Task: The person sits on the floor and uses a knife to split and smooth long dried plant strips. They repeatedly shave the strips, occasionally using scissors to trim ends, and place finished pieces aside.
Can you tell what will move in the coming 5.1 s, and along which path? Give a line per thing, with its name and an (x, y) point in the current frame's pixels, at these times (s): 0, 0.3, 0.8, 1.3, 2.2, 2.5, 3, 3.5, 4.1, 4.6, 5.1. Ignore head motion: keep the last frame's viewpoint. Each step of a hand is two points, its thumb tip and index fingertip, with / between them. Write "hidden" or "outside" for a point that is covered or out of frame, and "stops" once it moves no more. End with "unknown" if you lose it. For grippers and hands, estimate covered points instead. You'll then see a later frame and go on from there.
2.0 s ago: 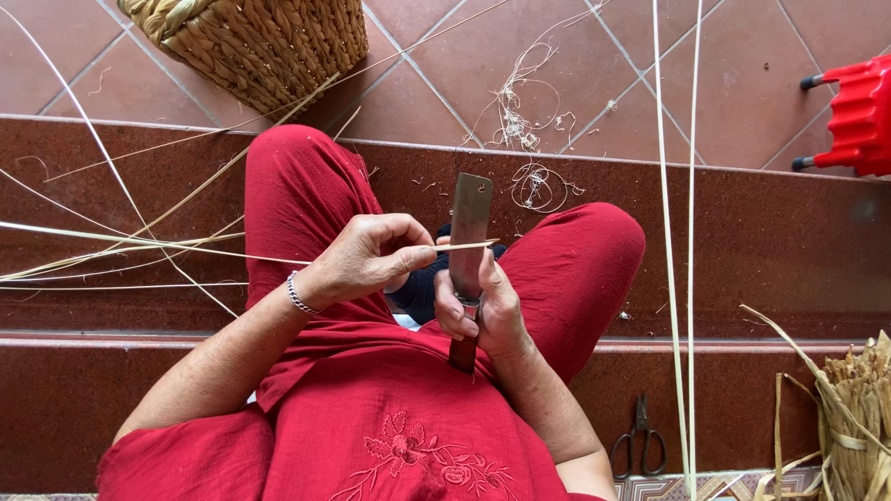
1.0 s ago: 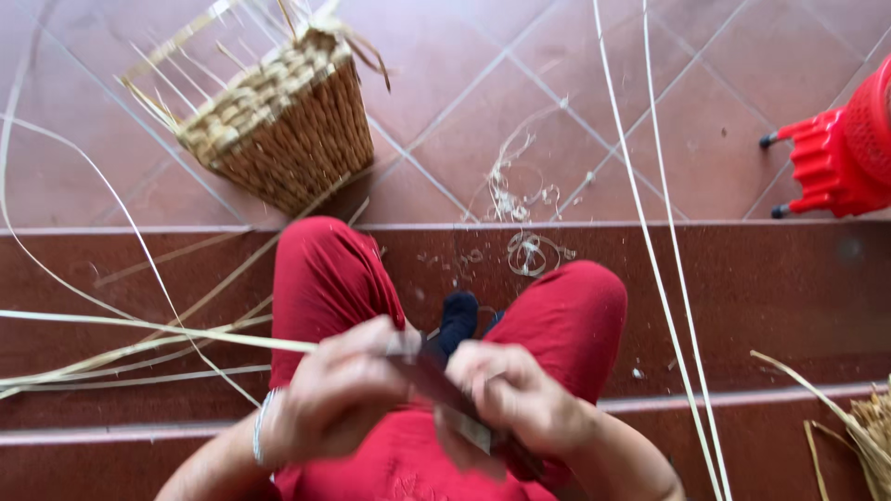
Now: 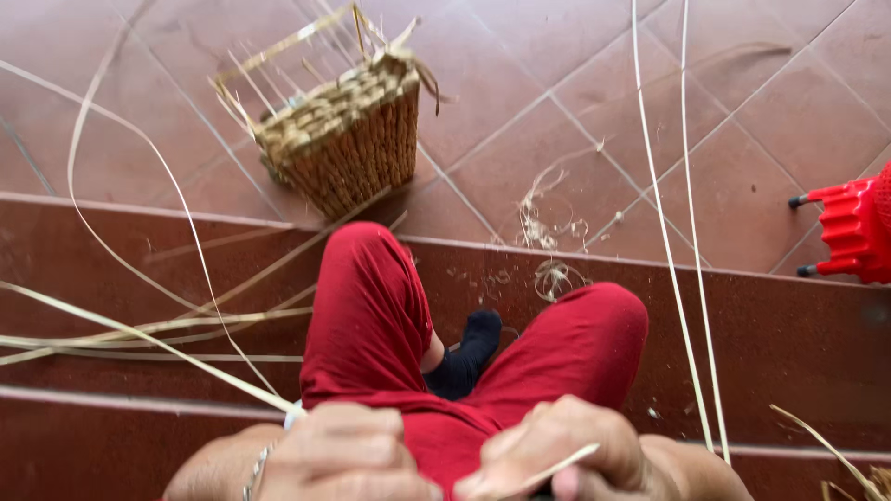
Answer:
wooden-handled knife: (551, 353) (575, 350) (575, 247) (592, 216) (430, 287) (460, 274) (482, 252) (515, 246) (530, 251) (506, 244) (476, 276)
long pale plant strip: (452, 495) (434, 421) (436, 338) (420, 290) (410, 269) (403, 257) (415, 250) (414, 251) (404, 255) (427, 221) (453, 258)
left hand: outside/(425, 482) (431, 429)/(421, 409) (428, 342)/(424, 337) (409, 297)/(406, 299) (403, 271)/(382, 277) (391, 265)/(392, 265) (405, 255)/(404, 259) (404, 255)/(394, 264) (400, 256)/(388, 261) (417, 226)/(417, 228) (445, 262)/(432, 256)

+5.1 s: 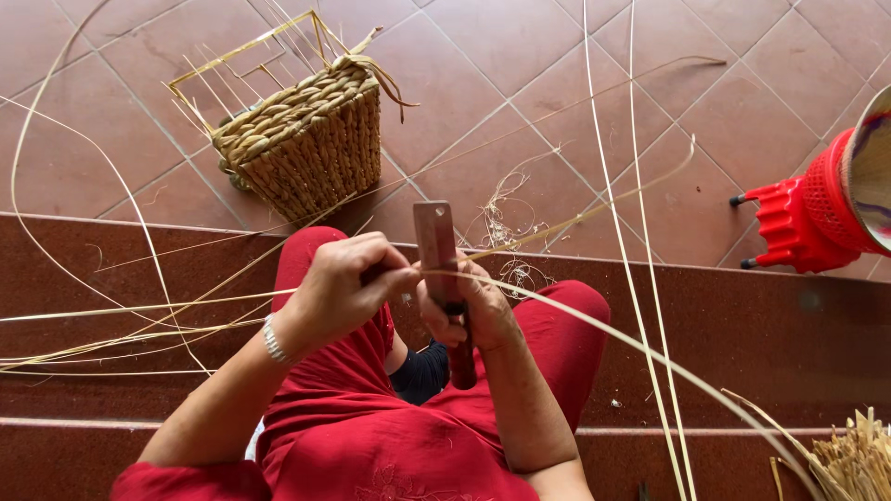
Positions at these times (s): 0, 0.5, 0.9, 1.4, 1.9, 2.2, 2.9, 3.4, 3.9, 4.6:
wooden-handled knife: (445, 289) (435, 359) (420, 465) (497, 327) (505, 277) (516, 258) (435, 313) (468, 292) (471, 265) (484, 257)
long pale plant strip: (422, 273) (771, 491) (358, 441) (389, 358) (376, 316) (374, 299) (417, 291) (405, 276) (393, 268) (376, 261)
left hand: (414, 277)/(402, 272) (356, 457)/(338, 443) (336, 425)/(312, 412) (379, 369)/(344, 361) (367, 322)/(345, 320) (364, 305)/(360, 304) (405, 290)/(384, 294) (376, 285)/(383, 283) (382, 273)/(389, 274) (368, 264)/(370, 265)
right hand: (467, 270)/(421, 269) outside (485, 438)/(410, 438) (536, 303)/(467, 297) (537, 240)/(483, 234) (546, 222)/(500, 216) (450, 285)/(406, 283) (493, 254)/(440, 259) (483, 224)/(446, 231) (490, 217)/(465, 223)

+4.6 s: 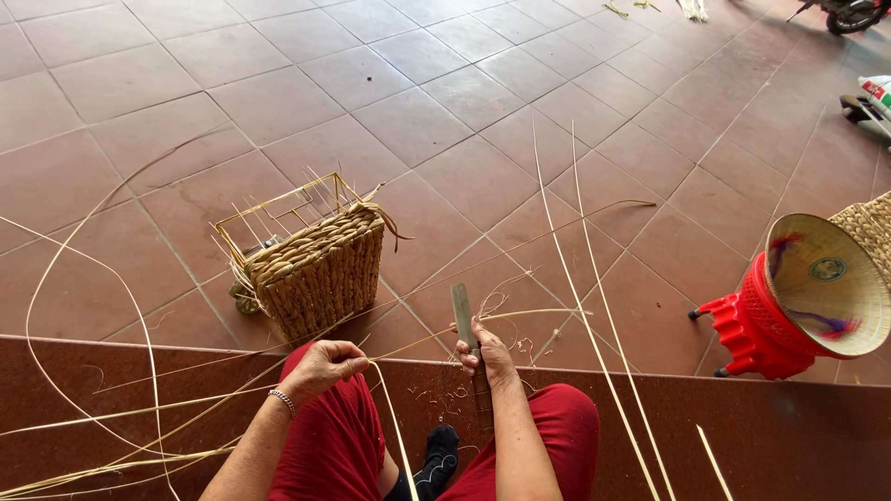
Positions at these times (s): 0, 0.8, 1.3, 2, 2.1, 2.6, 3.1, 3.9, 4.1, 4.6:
wooden-handled knife: (472, 354) (443, 355) (458, 369) (487, 397) (483, 375) (477, 327) (480, 323) (405, 381) (405, 381) (427, 358)
long pale plant strip: (373, 360) (424, 337) outside (387, 435) (384, 420) (357, 382) (345, 374) (380, 365) (383, 366) (371, 358)
left hand: (366, 363)/(367, 364) (411, 343)/(413, 345) (364, 495)/(360, 479) (359, 425)/(357, 417) (365, 417)/(363, 412) (347, 387)/(349, 383) (332, 380)/(339, 376) (370, 367)/(368, 374) (370, 371)/(367, 377) (359, 368)/(366, 365)
right hand: (475, 316)/(453, 323) (460, 330)/(420, 331) outside (518, 379)/(456, 380) (515, 353)/(459, 353) (498, 292)/(460, 296) (490, 280)/(461, 285) (405, 351)/(377, 364) (407, 347)/(380, 365) (432, 317)/(398, 334)

